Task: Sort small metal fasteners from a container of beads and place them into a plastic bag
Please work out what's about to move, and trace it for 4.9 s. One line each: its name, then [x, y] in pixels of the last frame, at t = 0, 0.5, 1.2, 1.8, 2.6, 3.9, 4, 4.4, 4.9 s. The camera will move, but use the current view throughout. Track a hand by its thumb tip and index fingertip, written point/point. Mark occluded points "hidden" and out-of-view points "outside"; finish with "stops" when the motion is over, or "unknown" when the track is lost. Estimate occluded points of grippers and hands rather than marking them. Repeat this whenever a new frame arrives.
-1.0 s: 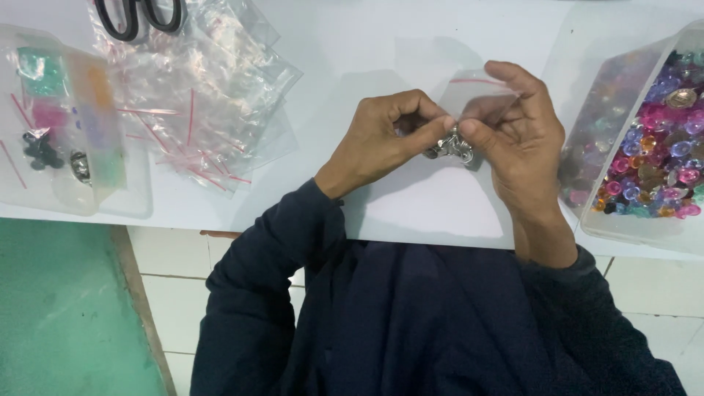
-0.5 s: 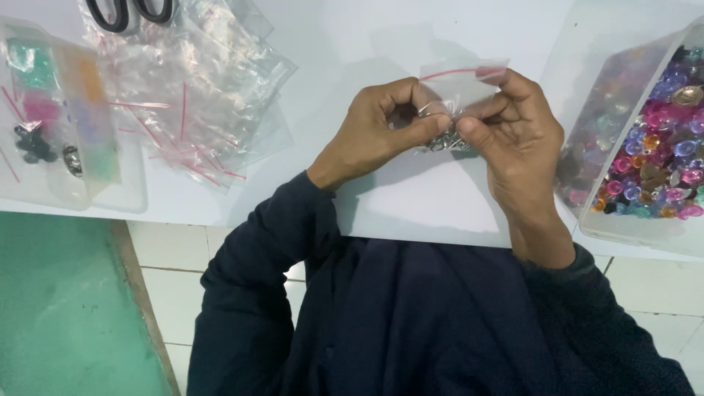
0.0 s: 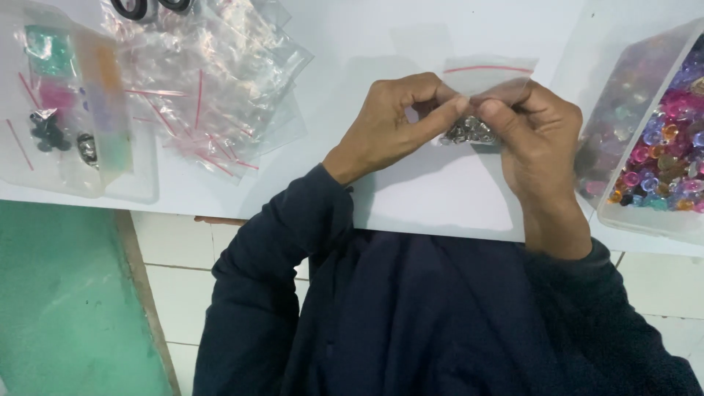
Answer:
small clear zip bag of metal fasteners: [480, 101] [483, 92] [481, 90] [488, 104] [486, 105] [483, 125] [492, 132] stops
left hand: [463, 106]/[463, 118] [459, 107]/[461, 116] [463, 118]/[469, 109] [466, 126]/[472, 117] [470, 129]/[469, 122] [473, 150]/[459, 147] [477, 155]/[467, 153] [472, 151]/[436, 150] [483, 152]/[478, 154]
right hand: [483, 104]/[481, 100] [485, 102]/[487, 99] [485, 110]/[487, 113] [484, 114]/[487, 112] [479, 117]/[480, 119] [469, 129]/[476, 125] [483, 120]/[494, 116] [464, 133]/[472, 123] [486, 124]/[497, 102]

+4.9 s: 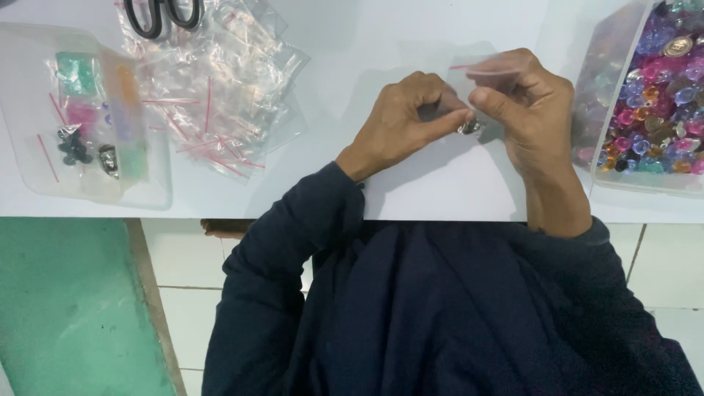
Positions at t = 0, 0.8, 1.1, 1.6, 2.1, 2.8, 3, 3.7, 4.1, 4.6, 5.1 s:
small clear zip bag of metal fasteners: [479, 95] [475, 89] [475, 92] [468, 99] [461, 100] [461, 96] [461, 96] [460, 97] [460, 98] [457, 105] [457, 105]
left hand: [469, 116]/[466, 121] [465, 107]/[455, 111] [464, 111]/[457, 113] [462, 117]/[455, 111] [451, 85]/[453, 77] [439, 75]/[441, 66] [440, 76]/[439, 69] [440, 77]/[438, 78] [438, 81]/[437, 81] [458, 97]/[455, 94] [445, 88]/[443, 87]
right hand: [470, 92]/[478, 72] [474, 87]/[483, 83] [467, 96]/[472, 86] [476, 83]/[484, 76] [475, 85]/[483, 78] [493, 72]/[494, 68] [491, 72]/[497, 71] [490, 74]/[500, 72] [488, 76]/[497, 76] [466, 92]/[468, 90] [467, 95]/[476, 77]

